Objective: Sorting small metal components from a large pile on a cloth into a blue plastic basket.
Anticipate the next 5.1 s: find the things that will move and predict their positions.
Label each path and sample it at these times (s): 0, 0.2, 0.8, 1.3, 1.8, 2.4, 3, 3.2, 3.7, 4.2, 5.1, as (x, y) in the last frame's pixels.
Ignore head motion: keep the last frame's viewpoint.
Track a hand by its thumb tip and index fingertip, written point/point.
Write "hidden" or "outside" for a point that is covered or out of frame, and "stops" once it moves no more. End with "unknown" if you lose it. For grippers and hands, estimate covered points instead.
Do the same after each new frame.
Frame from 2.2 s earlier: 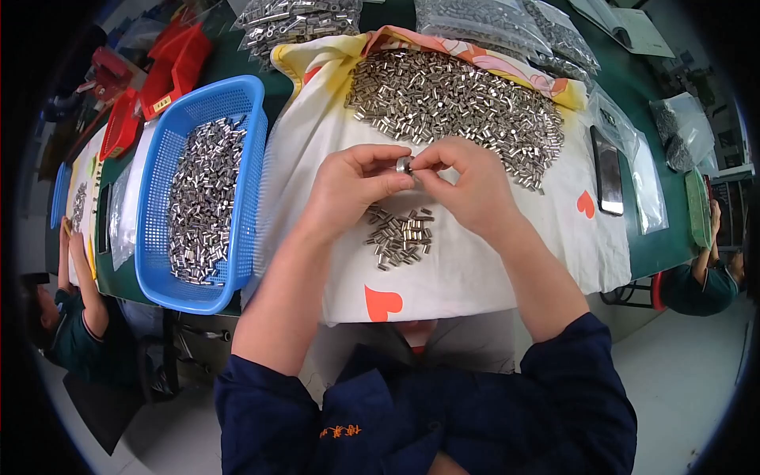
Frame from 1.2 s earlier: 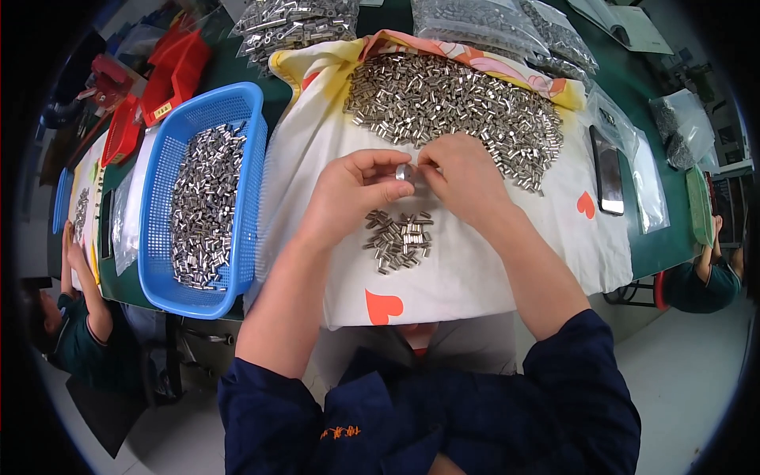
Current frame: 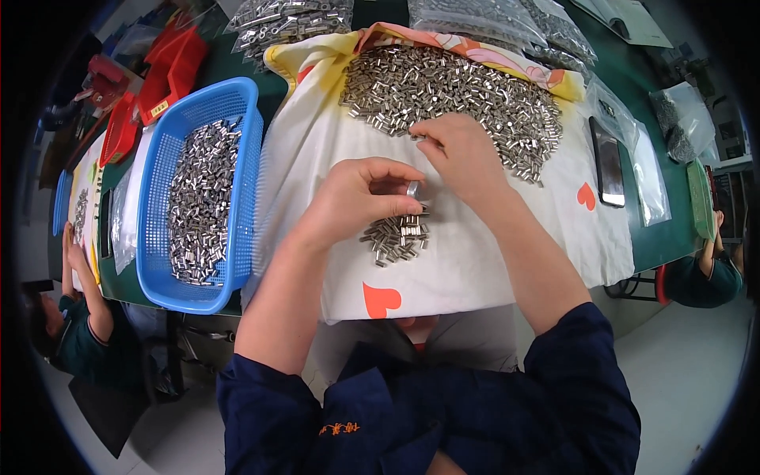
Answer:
round silver ring gauge: (412, 189) (408, 184) (394, 161) (397, 173) (404, 175) (395, 165) (413, 186) (412, 182) (395, 160) stops
small metal sleeve: (414, 135) (412, 142) (401, 165) (406, 169) hidden hidden hidden hidden hidden hidden hidden
left hand: (415, 206)/(418, 182) (411, 201)/(415, 177) (396, 173)/(396, 147) (401, 186)/(402, 161) (404, 187)/(408, 161) (396, 180)/(397, 151) (410, 204)/(413, 178) (408, 201)/(414, 175) (397, 174)/(398, 145) stops
right hand: (422, 142)/(419, 133) (422, 150)/(422, 147) (415, 169)/(410, 160) (415, 177)/(413, 166) (436, 153)/(434, 147) (418, 173)/(413, 164) (431, 149)/(432, 139) (425, 140)/(425, 134) (417, 164)/(414, 156) (411, 170)/(416, 166) (428, 176)/(421, 174)

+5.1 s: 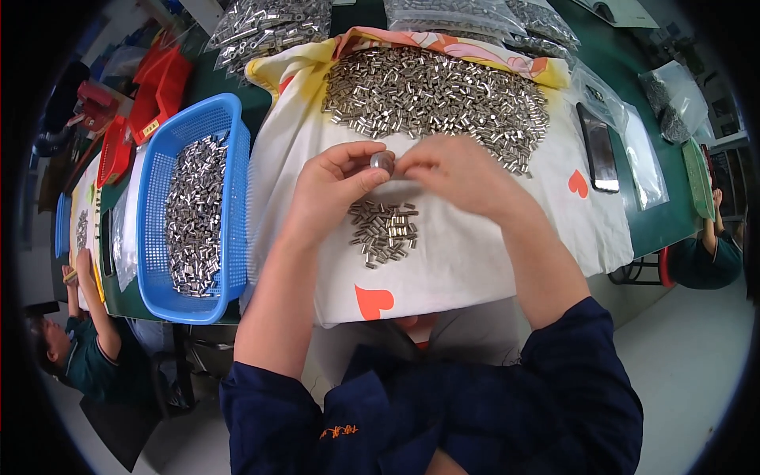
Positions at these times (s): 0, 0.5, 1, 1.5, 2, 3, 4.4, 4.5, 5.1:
round silver ring gauge: (381, 163) (399, 183) (382, 164) (393, 176) (394, 174) (381, 167) (377, 161) (381, 162) (393, 180)
left hand: (382, 173)/(382, 146) (401, 198)/(405, 172) (384, 176)/(386, 149) (392, 188)/(394, 162) (398, 189)/(399, 164) (384, 179)/(383, 153) (384, 173)/(381, 150) (384, 175)/(384, 151) (398, 193)/(398, 171)
right hand: (414, 174)/(408, 173) (430, 150)/(429, 147) (402, 171)/(398, 161) (410, 155)/(412, 146) (419, 145)/(422, 143) (403, 172)/(403, 163) (400, 167)/(395, 160) (402, 170)/(401, 160) (412, 142)/(414, 137)

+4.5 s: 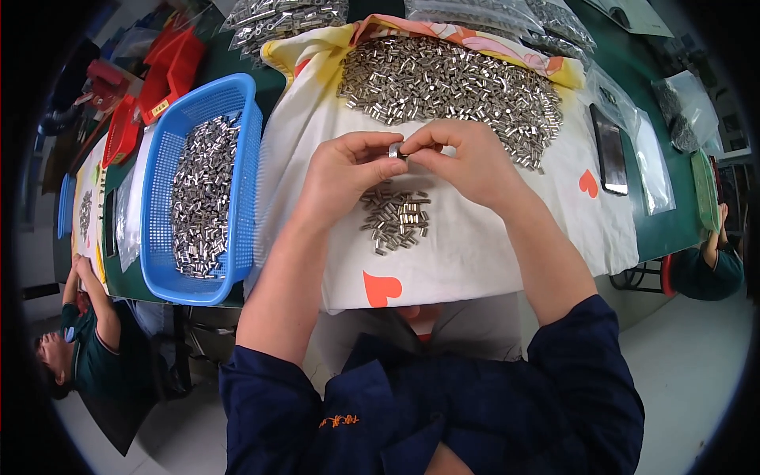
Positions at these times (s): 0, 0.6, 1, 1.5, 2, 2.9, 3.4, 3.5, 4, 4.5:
round silver ring gauge: (394, 151) (406, 169) (395, 151) (393, 151) (406, 165) (397, 151) (394, 150) (393, 147) (398, 174) (407, 177)
left hand: (397, 163)/(398, 140) (410, 183)/(410, 160) (397, 163)/(398, 138) (395, 163)/(396, 139) (407, 177)/(408, 154) (397, 164)/(399, 137) (396, 162)/(396, 138) (394, 160)/(395, 135) (395, 188)/(402, 158) (406, 194)/(414, 165)
right hand: (416, 160)/(415, 149) (426, 133)/(427, 128) (424, 141)/(425, 134) (412, 160)/(412, 154) (438, 125)/(439, 119) (416, 152)/(413, 145) (412, 155)/(412, 151) (413, 153)/(411, 147) (438, 126)/(440, 120) (445, 132)/(443, 132)

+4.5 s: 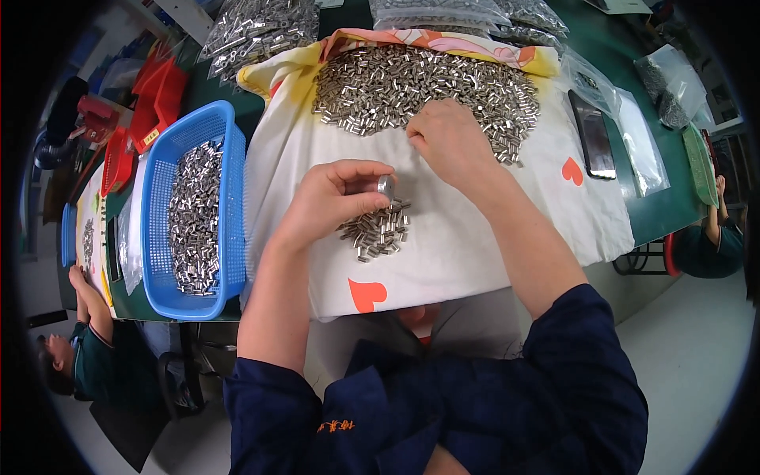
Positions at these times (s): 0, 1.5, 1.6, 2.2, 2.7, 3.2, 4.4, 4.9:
round silver ring gauge: (385, 185) (389, 182) (388, 181) (374, 161) (373, 165) (393, 186) (385, 180) (384, 176)
left hand: (384, 201)/(390, 172) (384, 199)/(389, 170) (385, 197)/(390, 170) (375, 175)/(376, 149) (374, 177)/(376, 150) (390, 203)/(396, 178) (382, 194)/(387, 167) (383, 189)/(386, 165)
right hand: (421, 136)/(419, 137) (412, 134)/(411, 132) (410, 135)/(409, 133) (390, 165)/(389, 159) (390, 165)/(390, 156) (424, 131)/(420, 128) (433, 126)/(431, 118) (423, 135)/(424, 135)

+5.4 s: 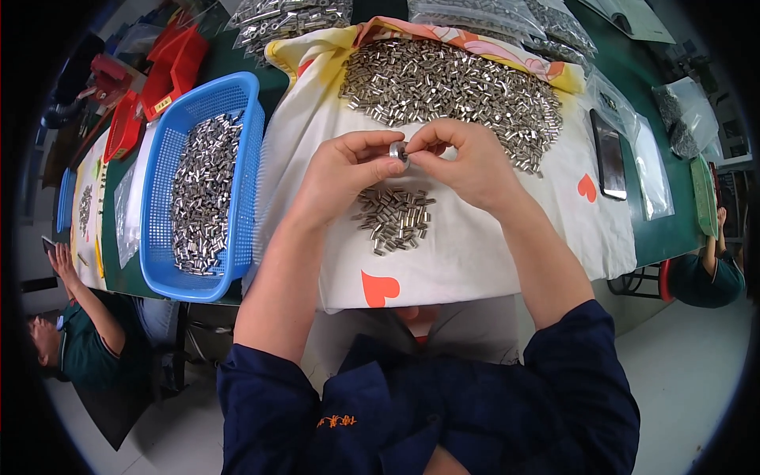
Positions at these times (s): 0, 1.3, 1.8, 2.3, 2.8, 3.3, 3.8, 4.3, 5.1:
round silver ring gauge: (398, 151) (393, 150) (395, 152) (411, 175) (394, 151) (396, 153) (410, 177) (395, 154) (403, 164)
left hand: (396, 164)/(399, 137) (394, 162)/(396, 136) (397, 167)/(399, 142) (410, 192)/(414, 166) (394, 163)/(398, 138) (399, 168)/(399, 142) (409, 192)/(415, 167) (396, 164)/(399, 140) (402, 177)/(405, 154)
right hand: (418, 159)/(413, 152) (421, 152)/(416, 148) (416, 159)/(415, 149) (460, 150)/(462, 147) (419, 156)/(412, 150) (417, 159)/(418, 150) (454, 125)/(452, 121) (426, 147)/(429, 143) (439, 136)/(439, 131)

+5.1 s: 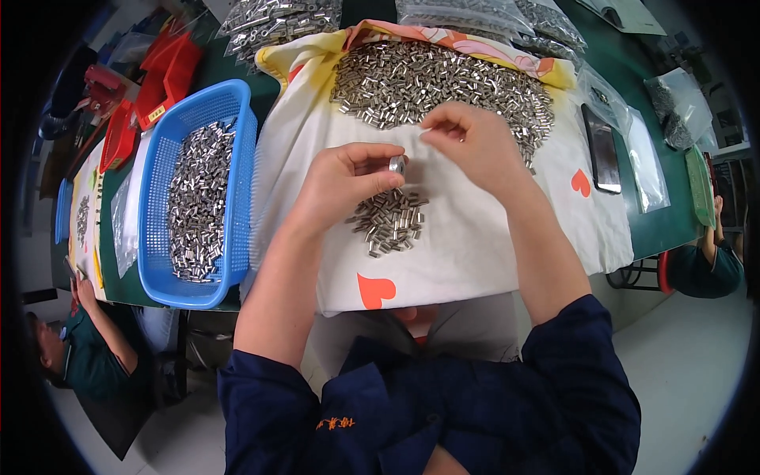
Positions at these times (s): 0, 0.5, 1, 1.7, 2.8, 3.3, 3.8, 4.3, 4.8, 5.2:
round silver ring gauge: (397, 165) (393, 161) (393, 157) (386, 153) (383, 148) (388, 153) (387, 150) (384, 147) stops
small metal sleeve: hidden hidden (400, 161) (392, 158) (392, 153) (395, 156) (397, 154) (390, 152) stops
left hand: (396, 178)/(399, 155) (395, 174)/(399, 150) (393, 169)/(394, 145) (389, 166)/(388, 142) (381, 160)/(383, 133) (387, 165)/(391, 139) (388, 161)/(392, 134) (385, 160)/(386, 134) stops
right hand: (432, 137)/(432, 131) (442, 136)/(443, 131) (414, 163)/(411, 157) (406, 160)/(406, 155) (401, 158)/(402, 149) (406, 155)/(403, 146) (410, 153)/(404, 150) (406, 152)/(403, 149) (401, 153)/(398, 143) (403, 156)/(406, 150)

